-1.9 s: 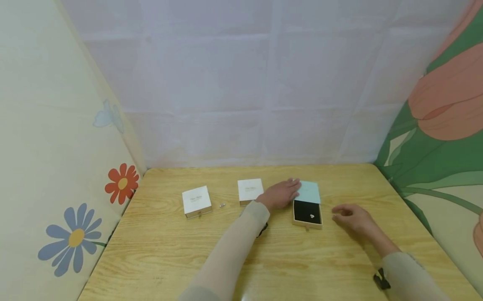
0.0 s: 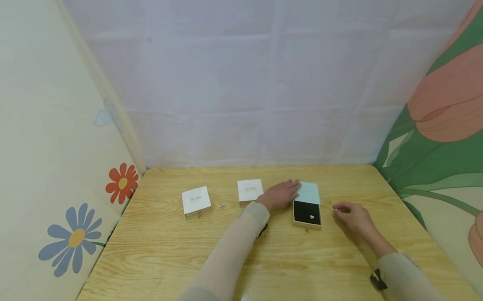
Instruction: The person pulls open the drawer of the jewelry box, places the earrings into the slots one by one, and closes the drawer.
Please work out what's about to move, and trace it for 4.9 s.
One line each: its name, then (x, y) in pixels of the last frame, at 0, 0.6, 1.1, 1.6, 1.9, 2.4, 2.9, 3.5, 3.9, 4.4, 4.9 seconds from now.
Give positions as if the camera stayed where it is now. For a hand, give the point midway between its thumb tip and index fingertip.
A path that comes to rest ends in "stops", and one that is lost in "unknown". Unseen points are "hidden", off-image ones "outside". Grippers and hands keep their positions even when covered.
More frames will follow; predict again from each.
small silver earring: (334, 209) (331, 207) (327, 204) (321, 203) (320, 204) (314, 205) (310, 208) (306, 213) stops
right hand: (340, 211) (337, 209) (331, 205) (327, 204) (324, 204) (319, 206) (315, 210) (310, 214) (308, 216) stops

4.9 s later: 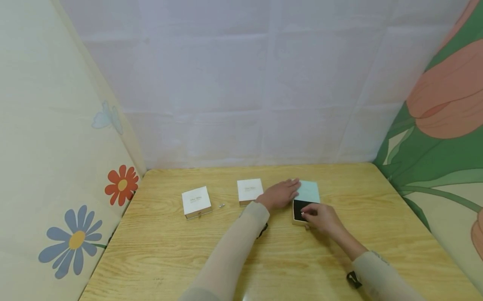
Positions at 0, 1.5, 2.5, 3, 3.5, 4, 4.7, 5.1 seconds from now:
right hand: (307, 216) (306, 215) (306, 217) (306, 217) (306, 216) (311, 209) (311, 223) (311, 230)

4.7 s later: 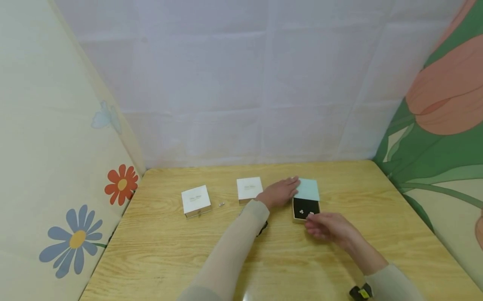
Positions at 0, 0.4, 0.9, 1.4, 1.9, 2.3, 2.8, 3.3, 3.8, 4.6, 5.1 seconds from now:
right hand: (311, 221) (311, 228) (310, 231) (310, 230) (310, 230) (309, 228) (308, 224) (308, 220) (309, 218) stops

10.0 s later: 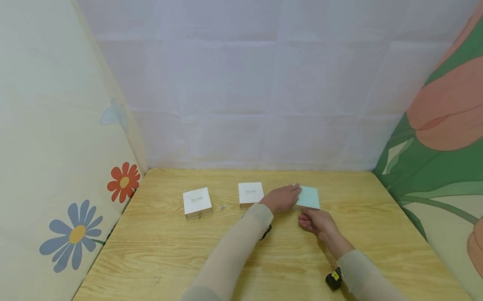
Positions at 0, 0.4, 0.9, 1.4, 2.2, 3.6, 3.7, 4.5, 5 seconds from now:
white jewelry box with drawer: (251, 194) (251, 194) (251, 194) (251, 194) (251, 194) (251, 194) (251, 194) (257, 200) (259, 200)
left hand: (305, 195) (307, 193) (289, 190) (273, 188) (257, 190) (252, 191) stops
right hand: (307, 213) (307, 214) (299, 216) (283, 215) (267, 214) (256, 211) stops

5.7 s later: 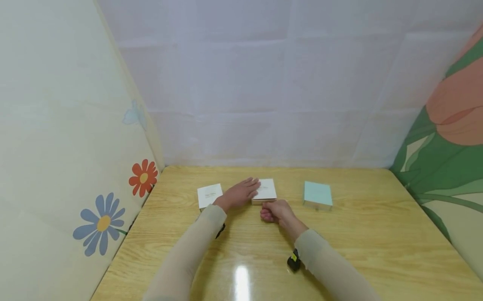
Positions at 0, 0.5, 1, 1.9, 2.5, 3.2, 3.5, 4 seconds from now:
right hand: (266, 209) (267, 209) (267, 210) (267, 213) (267, 215) (267, 216) stops

